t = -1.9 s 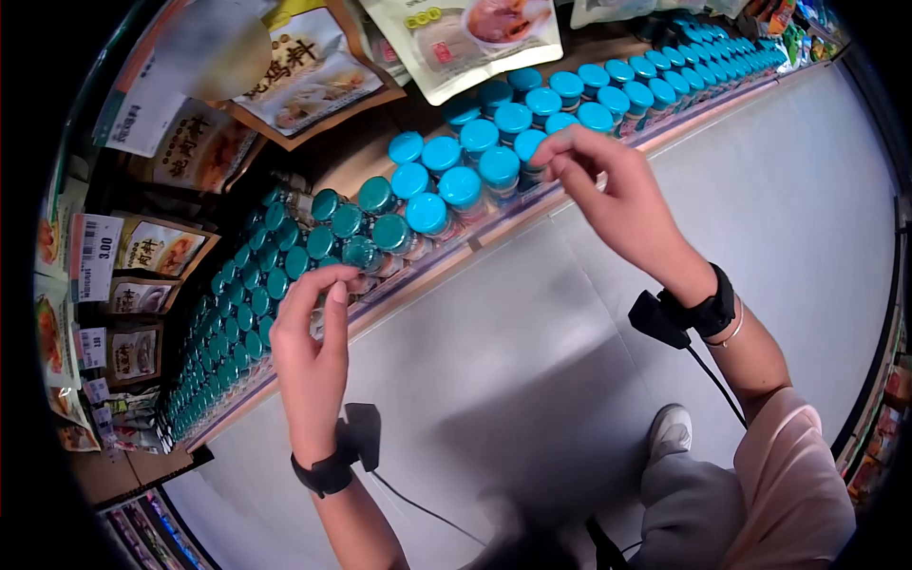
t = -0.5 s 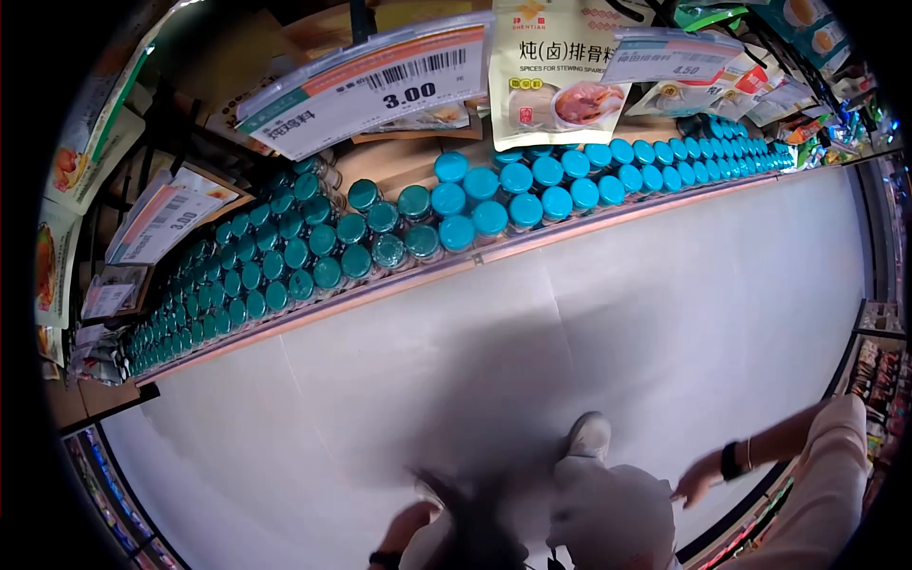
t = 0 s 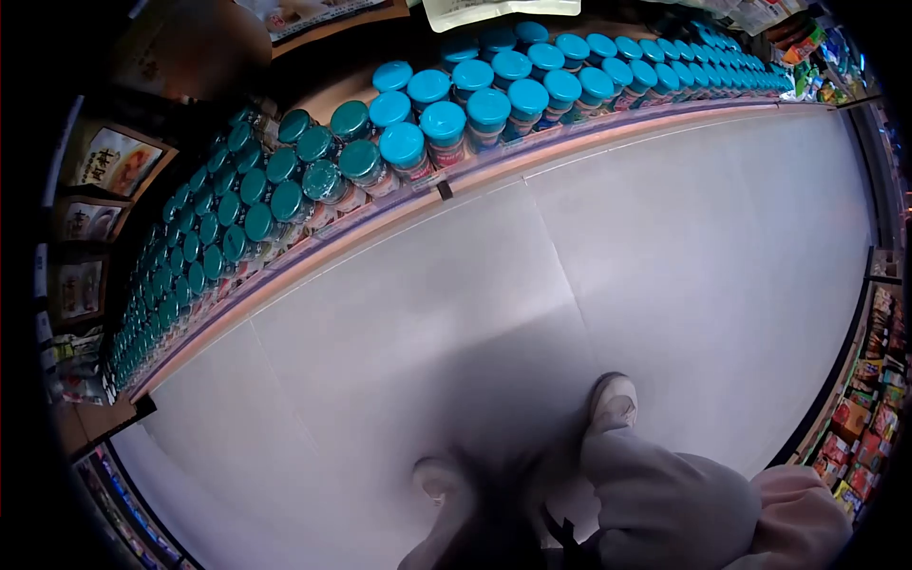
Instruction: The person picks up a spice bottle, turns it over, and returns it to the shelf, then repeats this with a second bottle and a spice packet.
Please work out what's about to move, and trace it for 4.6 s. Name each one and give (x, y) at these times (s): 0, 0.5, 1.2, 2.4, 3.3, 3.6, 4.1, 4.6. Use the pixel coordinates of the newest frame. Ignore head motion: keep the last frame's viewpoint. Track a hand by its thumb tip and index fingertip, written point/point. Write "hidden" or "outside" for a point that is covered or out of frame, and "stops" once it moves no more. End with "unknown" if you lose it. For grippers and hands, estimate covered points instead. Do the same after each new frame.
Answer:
blue-capped spice bottle: (392, 77) (392, 77) (392, 76) (368, 165) (340, 265) (361, 246) (359, 57) (370, 83)
left hand: (425, 532)/(432, 537) (251, 412)/(265, 418) (386, 85)/(370, 59) (291, 152)/(311, 119) (301, 212)/(322, 205) (335, 222)/(323, 198) (372, 76)/(355, 15) (375, 99)/(362, 55)
right hand: (731, 432)/(724, 439) (805, 190)/(803, 201) (425, 73)/(409, 54) (381, 209)/(391, 147) (373, 278)/(357, 287) (369, 295)/(376, 256) (419, 113)/(404, 12) (414, 93)/(374, 62)

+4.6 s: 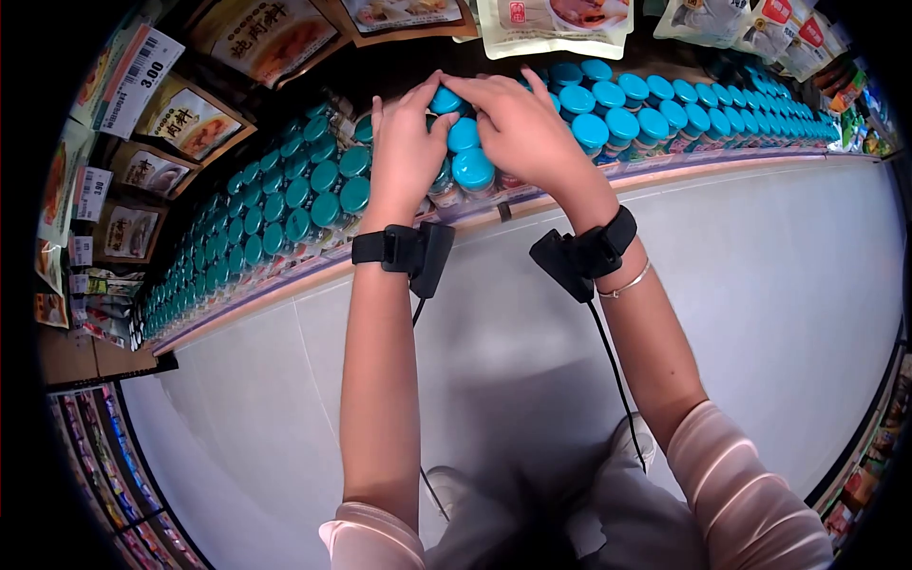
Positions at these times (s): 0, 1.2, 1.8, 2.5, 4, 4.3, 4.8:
green-capped bottle of orange spice: (365, 130) (365, 130) (365, 130) (379, 121) (375, 111) (304, 107) (359, 195)
left hand: (450, 115)/(442, 73) (316, 117)/(319, 92) (361, 144)/(381, 110) (387, 124)/(372, 104) (389, 109)/(367, 103) (231, 119)/(240, 97) (313, 177)/(330, 145)
right hand: (487, 115)/(453, 81) (478, 106)/(480, 75) (455, 125)/(457, 93) (459, 125)/(461, 93) (454, 123)/(459, 90) (400, 155)/(415, 73) (377, 207)/(379, 224)

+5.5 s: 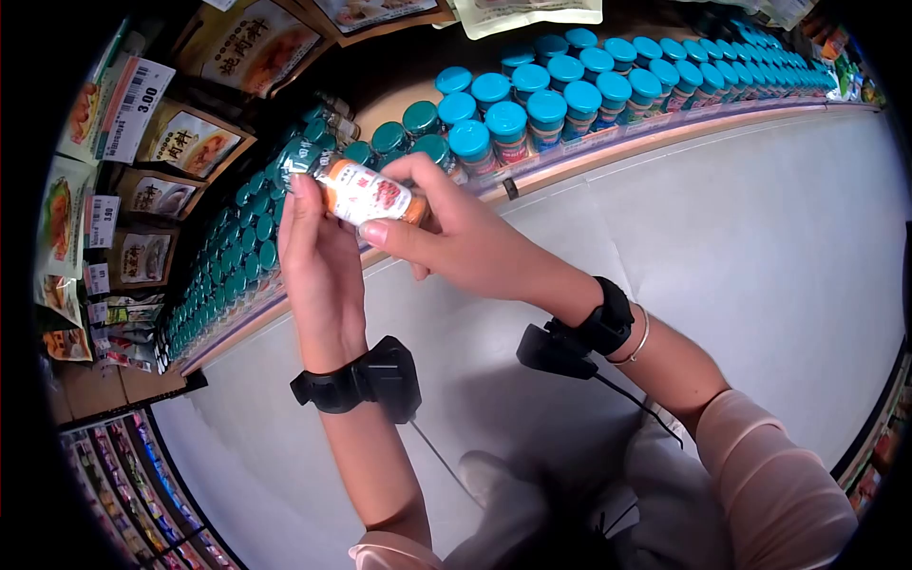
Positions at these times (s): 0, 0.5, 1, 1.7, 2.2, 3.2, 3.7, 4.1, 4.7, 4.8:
green-capped bottle of orange spice: (356, 190) (397, 198) (375, 167) (361, 158) (355, 108) (381, 115) stops
left hand: (285, 183)/(323, 161) (353, 170)/(381, 152) (299, 167)/(309, 140) (371, 175)/(344, 121) (365, 115)/(342, 86) (363, 127)/(370, 99) (392, 108)/(378, 104) (331, 173)/(350, 133) (402, 266)/(422, 240) (370, 286)/(389, 266)
right hand: (369, 233)/(387, 199) (406, 215)/(380, 191) (382, 209)/(381, 160) (407, 182)/(384, 100) (388, 127)/(363, 87) (423, 74)/(401, 67) (444, 103)/(423, 102) (474, 144)/(452, 133) (484, 208)/(451, 189) (515, 227)/(481, 224)

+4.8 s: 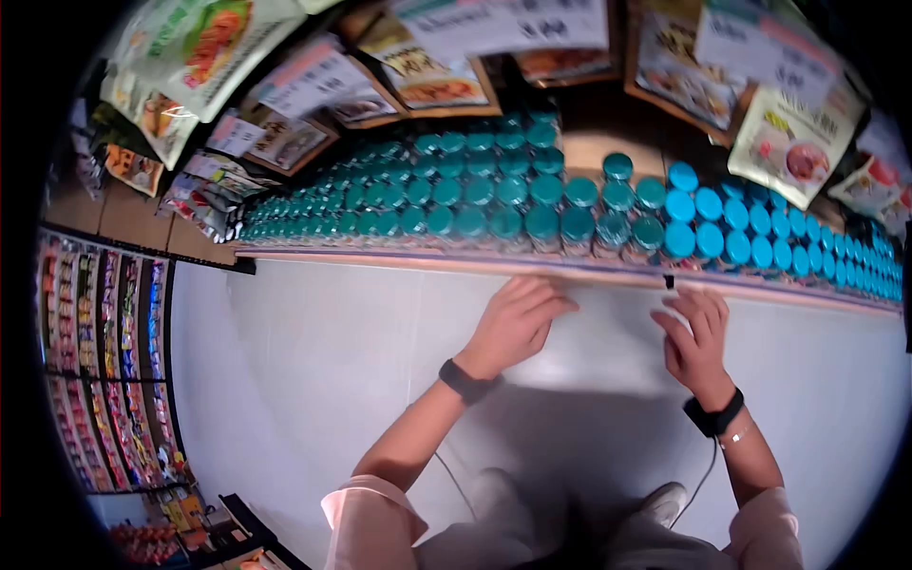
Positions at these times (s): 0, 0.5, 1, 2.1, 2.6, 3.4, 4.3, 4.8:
left hand: (540, 311)/(570, 306) (275, 417)/(286, 409) (266, 311)/(277, 295) (237, 374)/(245, 364) (213, 408)/(217, 401) (165, 363)/(170, 359) (187, 308)/(193, 304) (181, 310)/(187, 305)

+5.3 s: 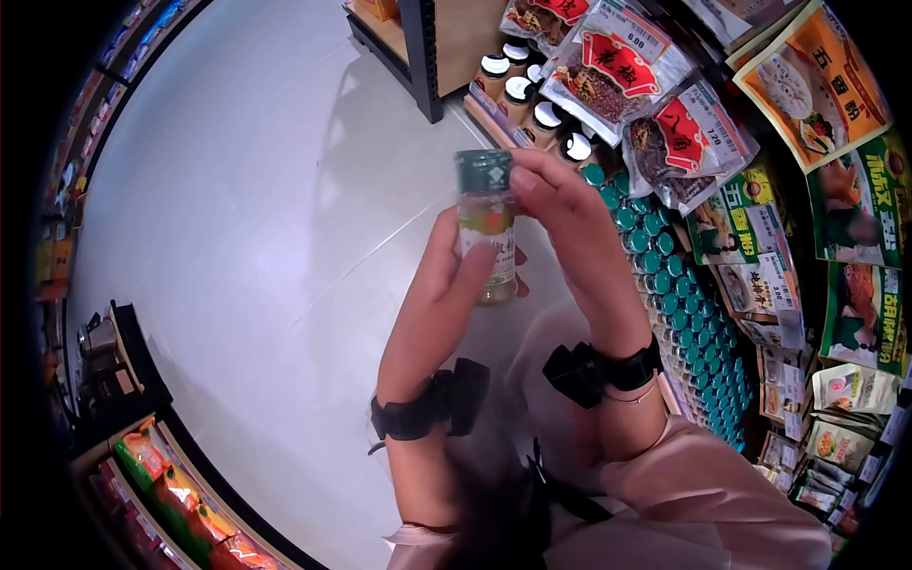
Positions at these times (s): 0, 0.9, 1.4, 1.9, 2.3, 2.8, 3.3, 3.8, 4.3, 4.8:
green-capped bottle of pale spice: (486, 228) (522, 205) (582, 168) (609, 244) (721, 239) (627, 159) (632, 153) (610, 162) (604, 165) (610, 172)
left hand: (482, 234)/(500, 213) (527, 219)/(542, 196) (600, 182)/(585, 155) (614, 220)/(616, 261) (709, 251)/(714, 224) (624, 155)/(638, 140) (630, 137)/(636, 130) (618, 156)/(616, 151) (610, 164)/(612, 157) (622, 174)/(615, 156)
right hand: (513, 173)/(495, 160) (567, 180)/(544, 158) (623, 140)/(611, 115) (682, 232)/(697, 191) (771, 225)/(793, 200) (661, 142)/(677, 138) (649, 157)/(665, 134) (619, 175)/(628, 151) (615, 184)/(624, 162) (632, 180)/(644, 178)

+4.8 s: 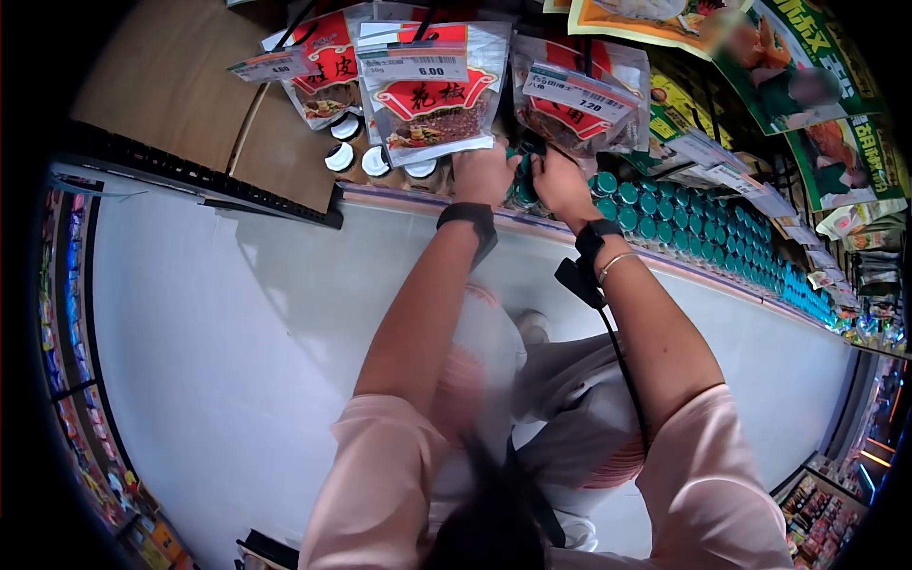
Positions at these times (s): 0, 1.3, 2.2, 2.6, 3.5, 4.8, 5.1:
green-capped bottle of pale spice: hidden hidden hidden hidden (536, 158) (472, 200) (490, 202)
left hand: (521, 159)/(502, 144) (500, 171)/(496, 148) (473, 177)/(469, 166) (465, 174)/(464, 162) (465, 177)/(461, 170) (465, 236)/(462, 210) (485, 240)/(487, 213)
right hand: (534, 158)/(543, 143) (520, 131)/(522, 122) (545, 126)/(551, 116) (545, 129)/(546, 118) (561, 141)/(563, 125) (502, 133)/(486, 139) (507, 136)/(492, 139)

